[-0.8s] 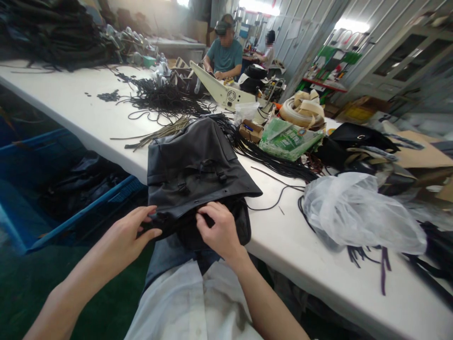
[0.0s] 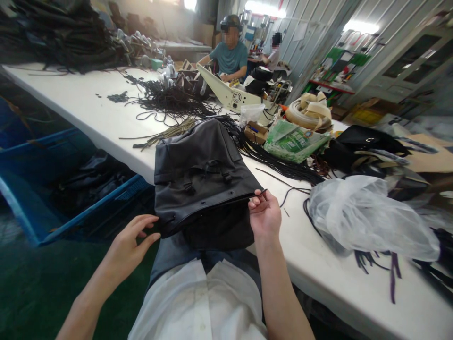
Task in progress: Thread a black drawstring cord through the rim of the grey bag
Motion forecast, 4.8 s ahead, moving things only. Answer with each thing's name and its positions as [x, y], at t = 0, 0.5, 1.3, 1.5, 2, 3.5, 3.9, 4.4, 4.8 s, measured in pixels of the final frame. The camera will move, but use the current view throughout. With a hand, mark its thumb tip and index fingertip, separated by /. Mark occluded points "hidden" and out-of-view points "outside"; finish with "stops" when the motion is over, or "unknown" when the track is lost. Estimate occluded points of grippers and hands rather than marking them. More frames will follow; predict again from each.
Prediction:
black drawstring cord: [258, 195] [256, 195] [254, 194] [255, 192] [249, 198] [203, 204] [203, 204] [204, 203] [204, 191]
left hand: [158, 231]/[158, 220] [164, 232]/[168, 229] [155, 231]/[150, 220] [161, 234]/[157, 219] [191, 213]/[197, 206] [196, 204]/[197, 201] [198, 206]/[199, 203] [203, 200]/[204, 202] [207, 175]/[206, 180]
right hand: [264, 189]/[263, 193] [264, 188]/[263, 193] [263, 185]/[262, 190] [261, 188]/[259, 183] [253, 202]/[253, 195] [205, 208]/[202, 211] [205, 206]/[203, 210] [205, 206]/[202, 213] [211, 207]/[206, 210]

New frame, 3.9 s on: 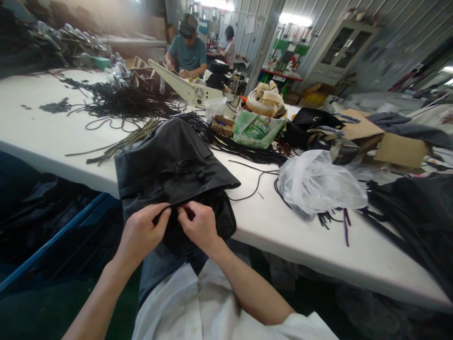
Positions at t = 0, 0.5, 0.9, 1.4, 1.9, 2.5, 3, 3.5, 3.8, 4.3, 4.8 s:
dark grey bag: [173, 179] [171, 179] [174, 180] [182, 188] [184, 186] [182, 176] [187, 175] [182, 172] [182, 172] [179, 173] [182, 175]
black drawstring cord: [177, 208] [178, 206] [172, 194] [186, 181] [180, 181] [244, 196] [250, 198] [241, 197] [240, 197] [209, 200] [227, 191]
left hand: [170, 211]/[172, 207] [175, 204]/[178, 205] [171, 177]/[173, 182] [197, 141]/[197, 150] [173, 151]/[171, 157] [233, 205]/[230, 205] [229, 196]/[224, 189] [225, 182]/[219, 177] [224, 189]/[219, 191] [220, 185]/[217, 181] [222, 187]/[223, 185]
right hand: [180, 208]/[179, 213] [179, 208]/[179, 217] [185, 208]/[181, 213] [187, 209]/[183, 207] [195, 212]/[191, 210] [258, 189]/[258, 192] [257, 181]/[256, 177] [213, 200]/[210, 198] [212, 201]/[209, 202] [205, 203]/[205, 201] [229, 184]/[222, 190]

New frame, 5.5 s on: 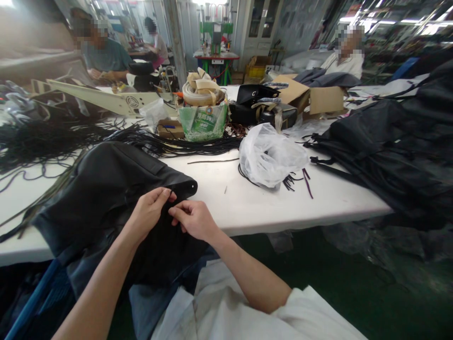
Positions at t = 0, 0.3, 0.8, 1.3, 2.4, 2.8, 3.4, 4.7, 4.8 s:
dark grey bag: [113, 213] [117, 213] [118, 216] [117, 216] [119, 213] [117, 213] [115, 214] [103, 223] [103, 224]
black drawstring cord: [171, 206] [174, 198] [187, 192] [189, 193] [191, 193] [193, 192] [205, 171] [234, 155] [233, 154]
left hand: [174, 190]/[176, 197] [175, 192]/[176, 199] [183, 188]/[186, 193] [184, 187]/[186, 193] [187, 187]/[186, 194] [189, 184]/[189, 192] [178, 179]/[180, 187] [144, 203]/[159, 192] [156, 203]/[162, 193]
right hand: [167, 211]/[168, 219] [193, 191]/[197, 182] [194, 192]/[185, 182] [194, 193]/[185, 183] [194, 194]/[188, 184] [195, 187]/[190, 184] [231, 146]/[230, 153] [297, 98]/[300, 95] [294, 97]/[298, 94]

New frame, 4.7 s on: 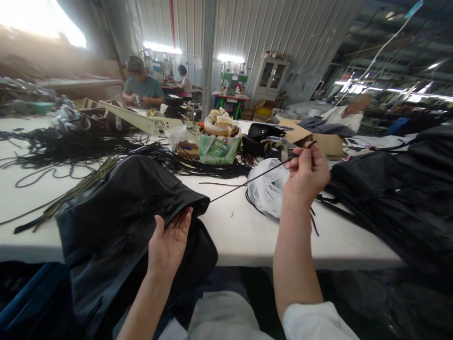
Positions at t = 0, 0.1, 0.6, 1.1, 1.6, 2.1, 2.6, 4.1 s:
black drawstring cord: [248, 182] [248, 181] [215, 211] [208, 201] [212, 192] [211, 191] [188, 222] [173, 256]
left hand: [161, 214]/[176, 206] [170, 215]/[177, 207] [184, 224]/[183, 218] [193, 227]/[191, 217] [198, 217]/[195, 214] [203, 211]/[200, 213] [193, 220]/[194, 224] [151, 282]/[144, 253]
right hand: [304, 146]/[306, 144] [302, 145]/[305, 143] [208, 194]/[203, 197] [206, 201]/[203, 204] [203, 204]/[196, 207] [201, 207]/[190, 206] [196, 212]/[191, 202] [170, 264]/[168, 258]

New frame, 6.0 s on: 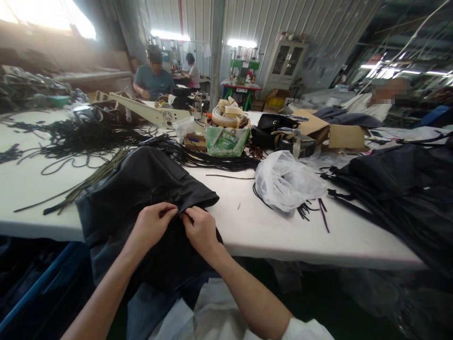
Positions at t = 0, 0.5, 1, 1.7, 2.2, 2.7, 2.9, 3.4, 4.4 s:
black drawstring cord: [179, 212] [171, 201] [189, 189] [165, 204] [169, 198] [171, 202] [170, 206] [147, 197] [160, 215]
left hand: [177, 210]/[178, 210] [169, 189]/[170, 190] [165, 212]/[151, 236] [164, 198]/[157, 188] [174, 198]/[170, 197] [174, 205]/[180, 200] [175, 199]/[181, 201] [156, 182]/[166, 188] [171, 197]/[176, 206]
right hand: [182, 214]/[180, 219] [173, 211]/[168, 214] [183, 200]/[180, 207] [175, 204]/[173, 213] [173, 204]/[169, 215] [170, 210]/[170, 220] [169, 212]/[170, 224] [176, 220]/[176, 198] [210, 201]/[200, 197]

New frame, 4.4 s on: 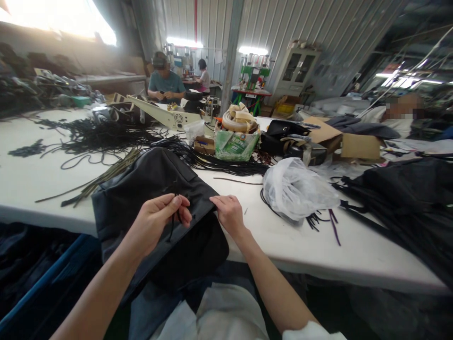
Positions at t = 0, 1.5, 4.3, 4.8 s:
dark grey bag: [159, 215] [165, 205] stops
black drawstring cord: [173, 215] [191, 195] hidden [182, 212]
left hand: [185, 198]/[189, 207] [191, 209]/[194, 217] unknown
right hand: [218, 205]/[208, 200] [199, 179]/[201, 173] [292, 185]/[287, 187] [234, 197]/[228, 193]

